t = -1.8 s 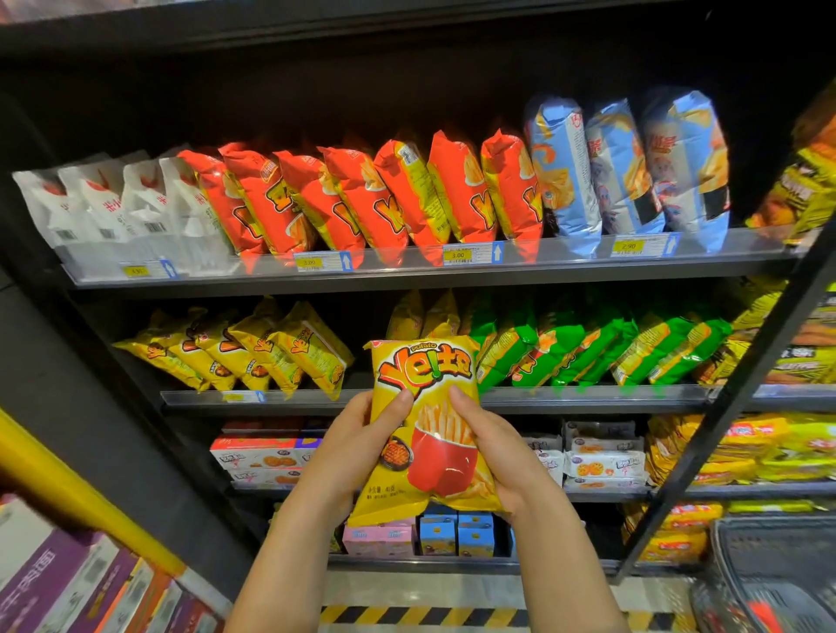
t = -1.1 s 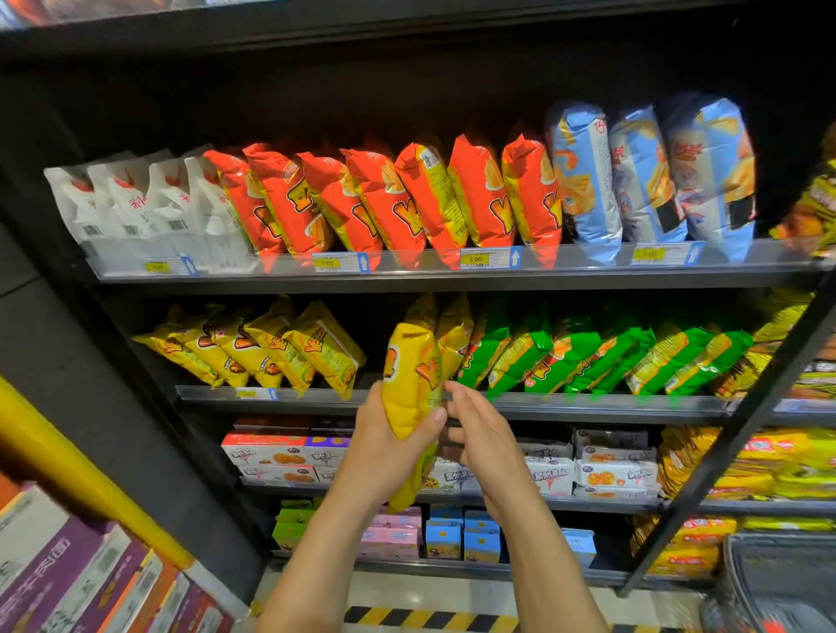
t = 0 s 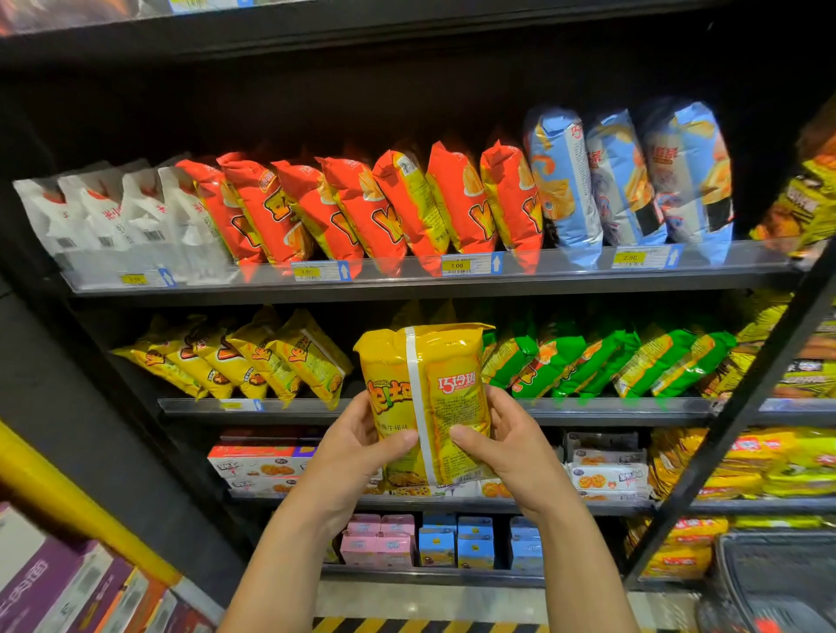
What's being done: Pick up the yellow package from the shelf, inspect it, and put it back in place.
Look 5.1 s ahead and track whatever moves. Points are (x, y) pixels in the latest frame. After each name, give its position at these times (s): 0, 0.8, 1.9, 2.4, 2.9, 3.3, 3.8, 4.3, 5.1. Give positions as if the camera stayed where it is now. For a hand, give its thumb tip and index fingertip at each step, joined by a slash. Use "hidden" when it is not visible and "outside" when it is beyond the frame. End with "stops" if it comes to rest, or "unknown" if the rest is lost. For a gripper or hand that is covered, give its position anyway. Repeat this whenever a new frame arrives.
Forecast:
yellow fries snack bag: (427, 407) (391, 399) (342, 336) (344, 347) (339, 346) (344, 351) stops
yellow fries snack bag: (409, 315) (409, 315) (409, 315) (409, 315) (336, 318) (349, 335) (355, 392) (385, 399) (419, 423)
left hand: (418, 437)/(405, 391) (383, 417)/(375, 395) (352, 342)/(329, 346) (361, 358)/(326, 359) (352, 357)/(316, 366) (411, 398)/(364, 348) (414, 427)/(388, 399) (427, 395)/(418, 390) (396, 364)/(382, 389)
right hand: (450, 428)/(455, 388) (413, 406)/(409, 387) (409, 344)/(385, 332) (416, 364)/(396, 355) (426, 358)/(399, 338) (426, 382)/(398, 355) (413, 393)/(416, 336) (440, 380)/(422, 391) (485, 377)/(445, 395)

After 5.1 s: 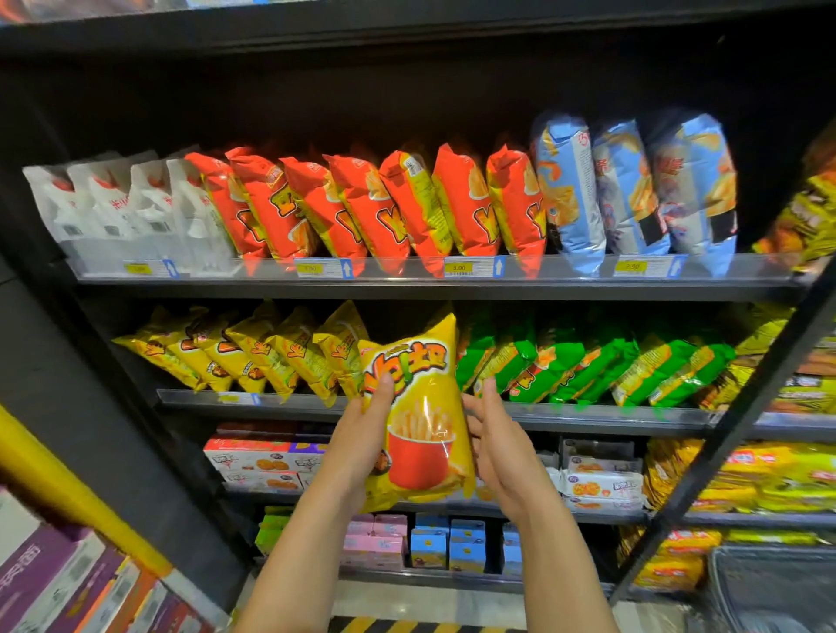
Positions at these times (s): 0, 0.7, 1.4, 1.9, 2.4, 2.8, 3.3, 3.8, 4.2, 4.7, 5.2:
yellow fries snack bag: (415, 420) (435, 406) (450, 405) (433, 441) (449, 420) (428, 404) (391, 408) (443, 414) (434, 403) (352, 377) (371, 340)
left hand: (395, 363)/(381, 387) (416, 379)/(414, 378) (430, 431)/(416, 385) (415, 393)/(417, 408) (411, 399)/(389, 375) (430, 402)/(418, 373) (391, 409)/(385, 389) (419, 403)/(431, 398) (426, 421)/(423, 394) (370, 395)/(339, 378) (389, 340)/(355, 341)
right hand: (483, 379)/(442, 396) (458, 405)/(452, 398) (471, 428)/(471, 408) (457, 397)/(445, 425) (458, 408)/(455, 401) (426, 396)/(442, 374) (433, 410)/(447, 380) (461, 416)/(454, 397) (448, 413)/(453, 388) (411, 399)/(428, 352) (469, 383)/(435, 349)

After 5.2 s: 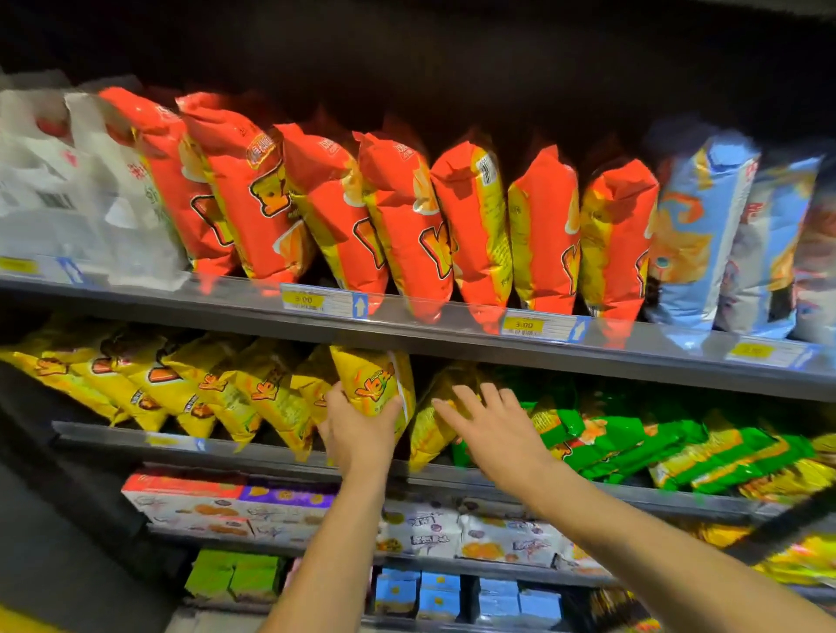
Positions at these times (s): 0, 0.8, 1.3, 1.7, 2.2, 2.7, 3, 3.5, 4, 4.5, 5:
yellow fries snack bag: (438, 415) (438, 415) (471, 424) (520, 497) (592, 558) (640, 578) (629, 581) (623, 618) (660, 619) (706, 603) outside
left hand: (398, 395)/(351, 387) (401, 408)/(346, 401) (473, 462)/(432, 418) (534, 555)/(496, 489) (633, 578)/(593, 545) (622, 545)/(614, 534) (616, 539)/(612, 535) (638, 559)/(625, 572) (695, 580)/(647, 551) outside/(706, 586) (733, 625)/(695, 597)
right hand: (502, 464)/(457, 409) (493, 435)/(458, 404) (511, 457)/(484, 420) (549, 536)/(544, 473) (678, 566)/(612, 533) (744, 603)/(641, 569) (723, 600)/(635, 571) (811, 599)/(663, 571) outside/(696, 601) outside/(760, 615) outside/(698, 612)

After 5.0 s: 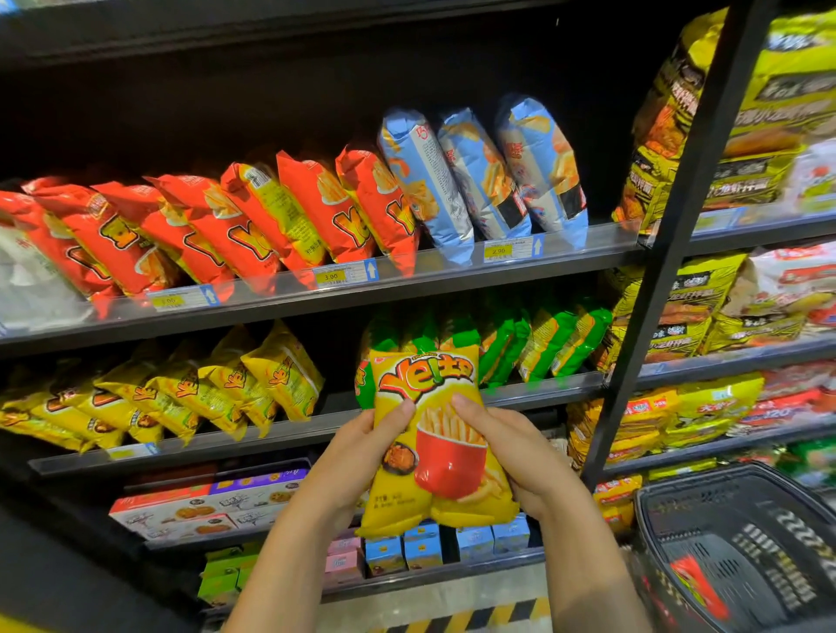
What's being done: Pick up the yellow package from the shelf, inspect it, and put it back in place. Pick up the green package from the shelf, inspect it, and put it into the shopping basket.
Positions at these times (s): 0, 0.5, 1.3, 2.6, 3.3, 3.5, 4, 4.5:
yellow fries snack bag: (431, 439) (429, 441) (416, 409) (419, 418) (313, 389) (311, 364) (315, 351) (315, 360)
left hand: (414, 405)/(427, 409) (415, 404)/(427, 408) (444, 403)/(419, 386) (407, 439)/(396, 405) (331, 389)/(287, 387) (329, 362)/(288, 364) (331, 352)/(299, 359) (337, 370)/(298, 381)
right hand: (450, 401)/(436, 419) (447, 393)/(429, 415) (451, 396)/(441, 377) (437, 437)/(436, 399) (382, 409)/(380, 356) (386, 384)/(369, 341) (392, 357)/(359, 339) (391, 349)/(360, 334)

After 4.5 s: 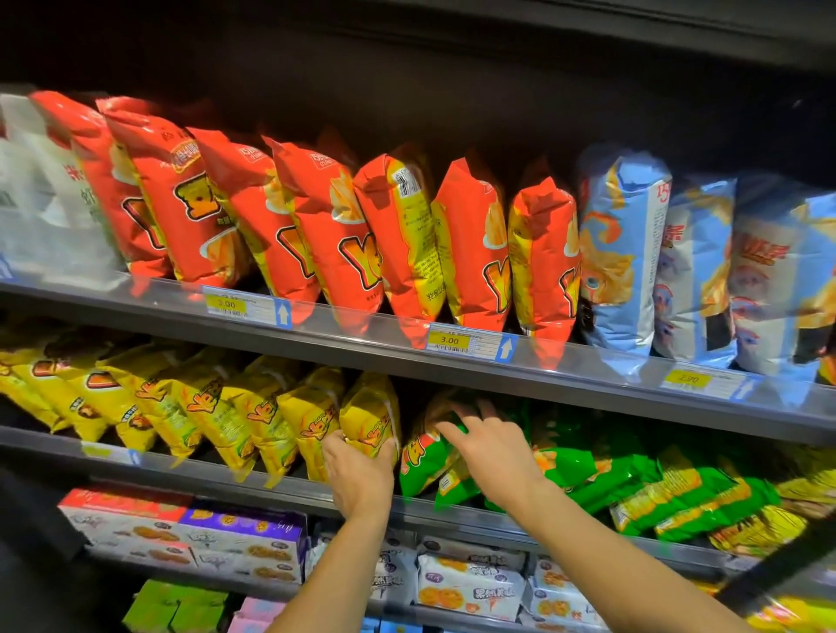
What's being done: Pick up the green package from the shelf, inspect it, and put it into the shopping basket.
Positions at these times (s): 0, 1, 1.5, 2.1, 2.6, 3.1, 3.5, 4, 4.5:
green fries snack bag: (428, 448) (500, 550) outside outside outside outside outside outside outside
left hand: (392, 439)/(339, 436) (490, 625)/(458, 524) outside (508, 577)/(532, 573) (648, 602)/(620, 595) (557, 571)/(571, 586) outside/(619, 596) outside/(644, 622) outside/(561, 593)
right hand: (476, 443)/(439, 408) (520, 580)/(503, 507) (619, 608)/(600, 553) outside/(585, 616) outside/(615, 607) outside outside outside outside

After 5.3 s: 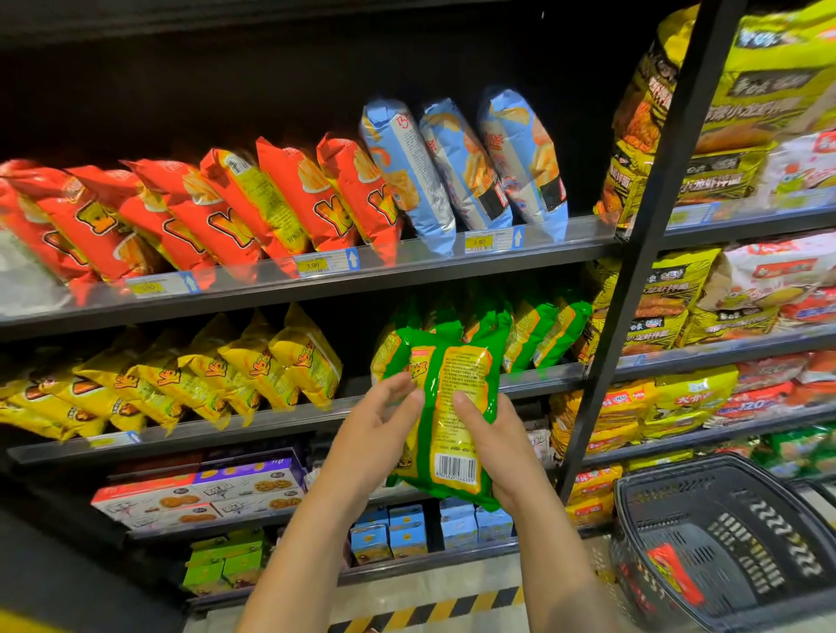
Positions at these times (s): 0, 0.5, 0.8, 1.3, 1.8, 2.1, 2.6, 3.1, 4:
green fries snack bag: (447, 415) (394, 398) (408, 404) (419, 400) (404, 397) (375, 401) (334, 367) (333, 333) (337, 341)
left hand: (418, 388)/(415, 367) (422, 401)/(376, 377) (404, 401)/(395, 381) (406, 405)/(395, 380) (395, 435)/(377, 386) (369, 425)/(354, 395) (343, 368)/(317, 365) (346, 337)/(323, 346) (353, 348)/(321, 354)
right hand: (448, 390)/(456, 389) (442, 394)/(434, 378) (440, 396)/(453, 372) (433, 401)/(436, 385) (420, 414)/(422, 390) (390, 409)/(397, 383) (407, 389)/(385, 344) (402, 354)/(374, 327) (436, 374)/(409, 346)

